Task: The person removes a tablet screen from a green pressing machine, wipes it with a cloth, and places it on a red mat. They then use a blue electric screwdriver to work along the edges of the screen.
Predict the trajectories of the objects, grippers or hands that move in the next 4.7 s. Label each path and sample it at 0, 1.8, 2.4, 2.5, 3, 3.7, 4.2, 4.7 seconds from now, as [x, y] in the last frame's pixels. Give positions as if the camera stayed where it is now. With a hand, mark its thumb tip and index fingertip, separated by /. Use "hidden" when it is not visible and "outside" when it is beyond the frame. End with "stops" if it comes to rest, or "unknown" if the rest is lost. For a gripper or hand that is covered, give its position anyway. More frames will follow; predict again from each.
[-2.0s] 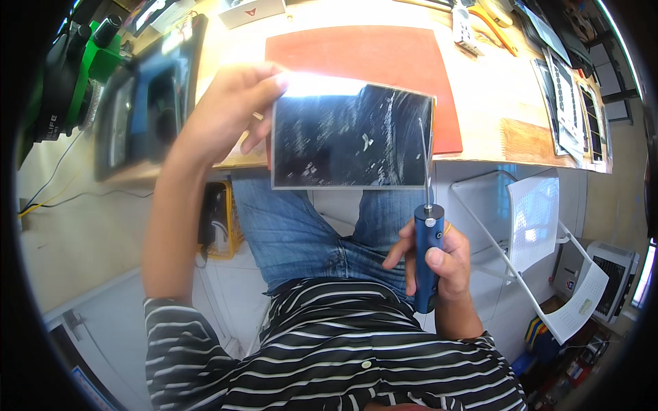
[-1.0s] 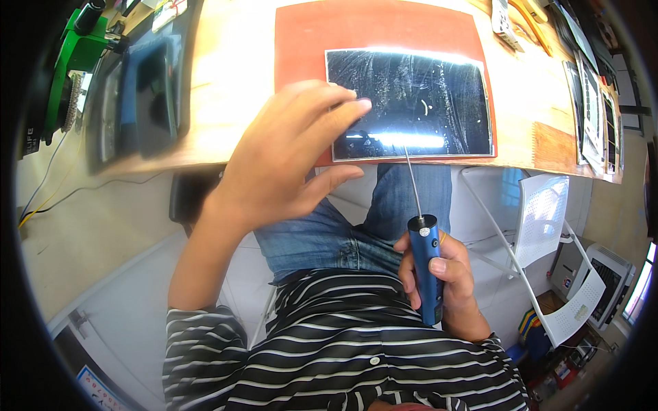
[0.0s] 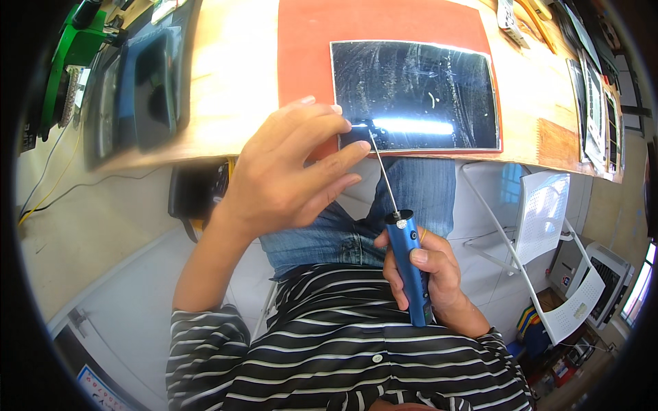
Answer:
blue electric screwdriver: [408, 263] [488, 245] [482, 246] [481, 246] [471, 253] [465, 249] [464, 252] [480, 256]
left hand: [348, 182]/[364, 149] [422, 98]/[420, 86] [421, 107]/[427, 101] [418, 105]/[429, 102] [411, 96]/[413, 86] [407, 77]/[407, 68] [436, 99]/[430, 90] [472, 101]/[467, 89]
right hand: [416, 249]/[377, 240] [507, 222]/[461, 209] [500, 232]/[458, 218] [499, 232]/[457, 218] [492, 240]/[445, 226] [483, 238]/[438, 225] [484, 243]/[438, 228] [499, 247]/[459, 231]

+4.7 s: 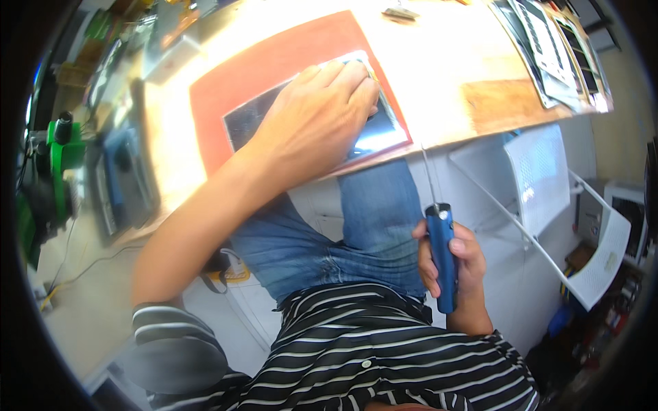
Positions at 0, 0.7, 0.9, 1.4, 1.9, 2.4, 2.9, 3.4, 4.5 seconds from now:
black tablet screen: [317, 119] [313, 124] [313, 124] [313, 124] [313, 124] [315, 121] [105, 152] [296, 103] [299, 96]
blue electric screwdriver: [442, 253] [413, 260] [410, 271] [403, 316] [406, 289] [452, 244] [441, 245] [431, 272] [399, 167]
left hand: [365, 104]/[355, 95] [145, 52]/[145, 48] [270, 207]/[274, 184] [253, 310]/[248, 304] [157, 46]/[150, 42] [331, 170]/[324, 63] [119, 200]/[100, 80] [264, 134]/[355, 80] [283, 99]/[224, 64]
right hand: [459, 239]/[416, 232] [424, 249]/[384, 241] [407, 270]/[376, 263] [398, 326]/[376, 322] [413, 293]/[377, 285] [466, 235]/[421, 226] [457, 236]/[410, 229] [443, 264]/[399, 255] [377, 141]/[374, 116]

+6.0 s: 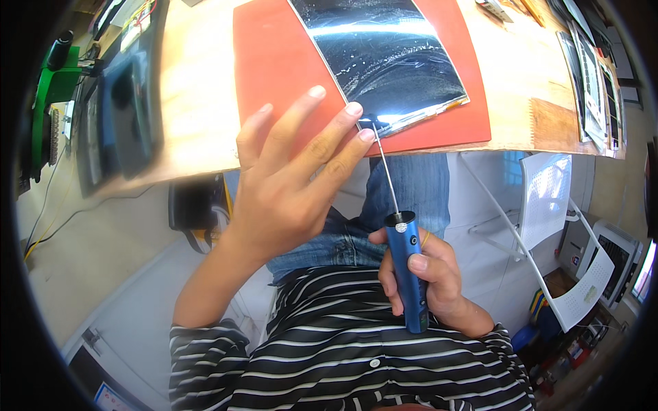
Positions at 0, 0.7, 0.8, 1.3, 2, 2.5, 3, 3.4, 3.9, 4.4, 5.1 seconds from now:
blue electric screwdriver: [407, 267] [420, 263] [420, 267] [429, 259] [444, 251] [453, 249] [466, 245] [467, 243] [467, 243] [469, 242] [477, 236]
left hand: [336, 165]/[363, 135] [334, 172]/[370, 148] [337, 181]/[371, 153] [359, 191]/[381, 143] [353, 177]/[367, 141] [346, 157]/[364, 134] [346, 146]/[368, 125] [355, 137]/[367, 129] [370, 128]/[386, 118] [407, 116]/[422, 105] outside
right hand: [414, 254]/[373, 236] [429, 252]/[383, 238] [430, 254]/[384, 241] [439, 244]/[391, 231] [459, 233]/[407, 222] [469, 232]/[415, 219] [487, 229]/[431, 213] [488, 229]/[434, 211] [487, 227]/[433, 209] [489, 227]/[436, 208] [496, 223]/[446, 200]

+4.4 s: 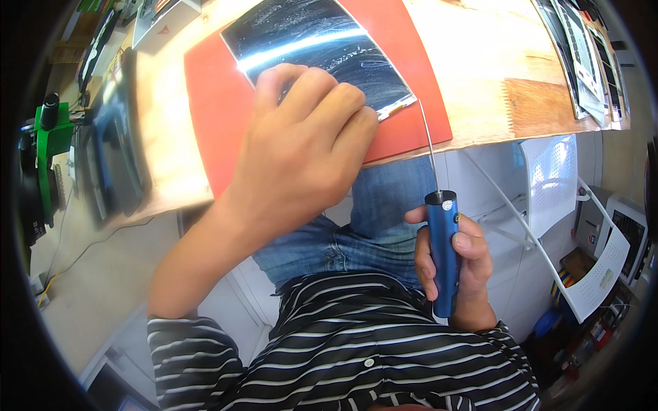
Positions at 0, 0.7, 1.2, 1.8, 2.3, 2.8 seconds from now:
black tablet screen: [319, 68] [319, 68] [319, 68] [312, 72] [309, 92] outside
blue electric screwdriver: [444, 250] [455, 242] [451, 246] [436, 181] [423, 238] [512, 264]
left hand: [356, 127]/[363, 115] [175, 28]/[180, 41] [140, 10]/[130, 5] [289, 147]/[257, 103] [315, 175]/[244, 62] [502, 5]/outside
right hand: [463, 233]/[409, 215] [473, 227]/[421, 204] [472, 233]/[422, 202] [446, 153]/[413, 112] [430, 230]/[396, 190] [543, 265]/[507, 210]

